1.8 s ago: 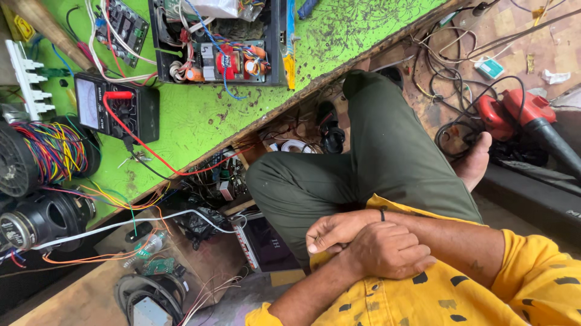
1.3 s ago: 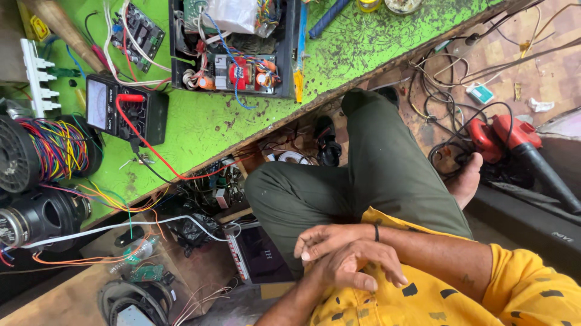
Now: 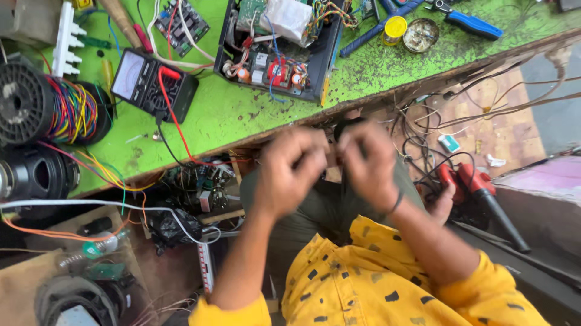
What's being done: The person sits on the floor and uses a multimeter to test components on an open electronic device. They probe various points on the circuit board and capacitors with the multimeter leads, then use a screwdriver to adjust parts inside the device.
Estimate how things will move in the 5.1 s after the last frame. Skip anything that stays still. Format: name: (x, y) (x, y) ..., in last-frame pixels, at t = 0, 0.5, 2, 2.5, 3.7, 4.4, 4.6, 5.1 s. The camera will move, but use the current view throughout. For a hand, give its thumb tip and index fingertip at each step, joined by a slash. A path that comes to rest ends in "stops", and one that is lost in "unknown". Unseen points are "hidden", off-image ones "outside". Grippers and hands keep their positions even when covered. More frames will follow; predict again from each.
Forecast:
open black electronic device with circuit boards: (280, 45) (283, 31) (276, 37) stops
T-handle socket wrench with blue grip: (389, 11) (389, 11) (389, 11) outside (463, 78) (400, 129) (399, 116) (406, 103)
left hand: (316, 159)/(316, 150) (318, 70)/(325, 56) (311, 80)/(316, 67) (313, 79)/(318, 64) (310, 83)/(310, 76) stops
right hand: (348, 143)/(349, 145) (340, 74)/(344, 64) outside outside (536, 143)/(534, 132) (453, 165)/(449, 150) (471, 159)/(464, 137) (499, 139)/(474, 124)

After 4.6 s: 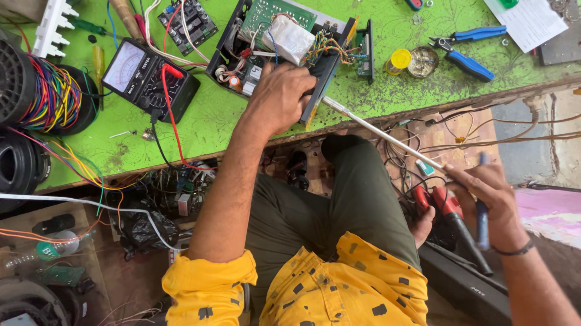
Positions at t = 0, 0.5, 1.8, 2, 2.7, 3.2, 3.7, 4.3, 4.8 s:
T-handle socket wrench with blue grip: (399, 145) (412, 136) (461, 140) (462, 125) (409, 154) (412, 155) (409, 145) (410, 137) (407, 137)
right hand: (452, 188)/(449, 167) (480, 174)/(460, 157) (507, 199)/(514, 192) (503, 189)/(513, 180) (454, 198)/(452, 180) (455, 195)/(456, 180) (464, 181)/(455, 169) (471, 181)/(456, 163) (459, 175)/(458, 155)

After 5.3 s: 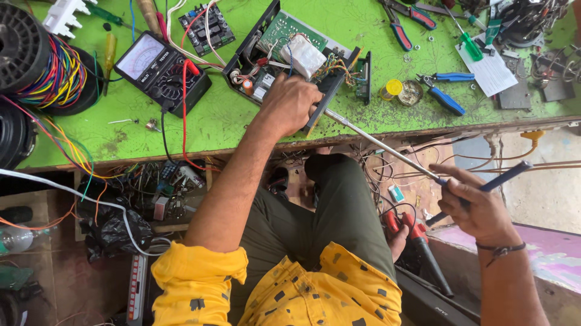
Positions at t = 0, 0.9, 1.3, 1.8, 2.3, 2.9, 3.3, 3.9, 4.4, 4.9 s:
T-handle socket wrench with blue grip: (399, 156) (460, 92) (447, 40) (453, 17) (454, 21) stops
left hand: (314, 108)/(318, 106) (310, 105)/(314, 97) (250, 97)/(249, 92) (245, 97)/(242, 97) (240, 94)/(239, 98) (223, 82)/(224, 92) (223, 83)/(218, 87) (209, 78)/(211, 88) (148, 166)/(160, 162) (243, 186)/(240, 178)
right hand: (453, 184)/(434, 172) (474, 166)/(463, 149) (461, 101)/(451, 88) (465, 81)/(456, 64) (375, 107)/(363, 103) (352, 72)/(353, 72) (333, 79)/(334, 76) (333, 93)/(333, 91) (348, 94)/(347, 90) (341, 100)/(340, 98)

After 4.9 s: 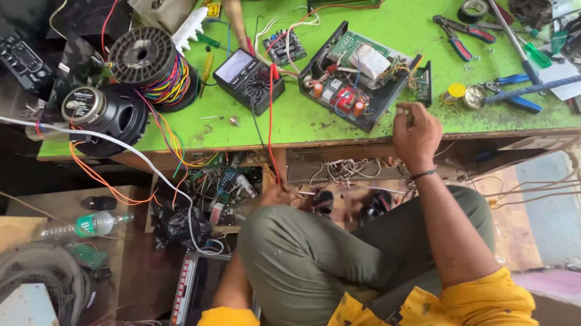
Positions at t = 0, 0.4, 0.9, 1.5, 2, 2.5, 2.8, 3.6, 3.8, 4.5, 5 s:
open black electronic device with circuit boards: (359, 76) (359, 76) (359, 76) (359, 76) (359, 76) (359, 76) (359, 76) (371, 80) stops
red multimeter probe: hidden (257, 199) (345, 180) (470, 217) (443, 145) (543, 89) (421, 107) (425, 109) (425, 111) (419, 113) (417, 114)
black multimeter probe: hidden hidden hidden (496, 207) (259, 179) (247, 142) (251, 141) (309, 169) (313, 173) (321, 118) (318, 116)
left hand: (297, 195)/(293, 188) (251, 176)/(250, 186) (246, 107)/(262, 103) (334, 205)/(314, 172) (262, 155)/(279, 140) (226, 144)/(249, 120) (236, 133)/(257, 114) (332, 153)/(323, 137) (338, 162)/(328, 145) (324, 116)/(322, 85) (327, 112)/(321, 89)
right hand: (401, 110)/(399, 108) (398, 114)/(395, 112) (335, 189)/(345, 184) (493, 200)/(466, 199) (423, 122)/(416, 113) (571, 72)/(548, 81) (389, 119)/(408, 101) (406, 118)/(413, 97) (405, 120)/(413, 99) (403, 122)/(408, 102) (402, 122)/(406, 101)

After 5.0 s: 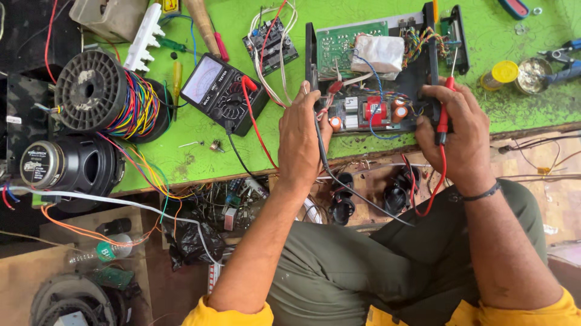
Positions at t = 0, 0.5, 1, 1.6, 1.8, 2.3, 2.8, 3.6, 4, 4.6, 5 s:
red multimeter probe: (445, 109) (441, 108) (439, 108) (533, 87) (416, 70) (377, 73) (380, 68) (377, 71) (375, 70) (377, 72) (379, 68)
black multimeter probe: (316, 125) (311, 118) (313, 120) (311, 158) (329, 153) (326, 150) (334, 148) stops
left hand: (326, 116)/(315, 91) (329, 107)/(310, 85) (326, 104)/(309, 86) (321, 148)/(316, 134) (339, 139)/(333, 132) (332, 143)/(324, 126) (340, 141)/(330, 129) (335, 138)/(329, 125) stops
right hand: (425, 120)/(429, 93) (421, 120)/(424, 95) (419, 117)/(423, 87) (524, 85)/(527, 38) (399, 77)/(388, 88) (357, 89)/(355, 89) (351, 88)/(356, 87) (350, 93)/(355, 91) (348, 93)/(353, 93) (356, 93)/(352, 90) (354, 92)/(352, 87)

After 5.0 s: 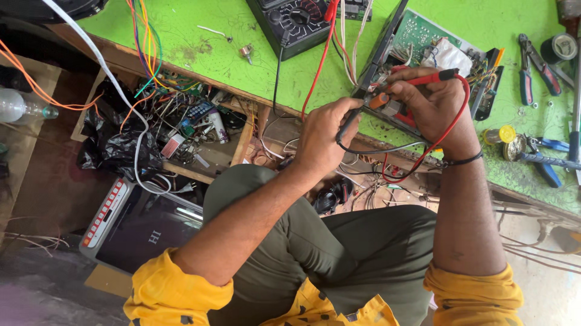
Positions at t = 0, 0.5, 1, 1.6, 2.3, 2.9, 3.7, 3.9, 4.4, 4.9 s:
red multimeter probe: (427, 79) (427, 75) (425, 78) (424, 78) (422, 78) (421, 78) (423, 77) (423, 77) (423, 79) (407, 154)
right hand: (395, 87)/(392, 82) (394, 83)/(392, 78) (394, 86)/(391, 84) (391, 86)/(390, 85) (390, 86)/(390, 84) (390, 86)/(390, 85) (391, 86)/(390, 83) (391, 86)/(390, 85) (389, 87)/(390, 83) (386, 135)/(391, 127)

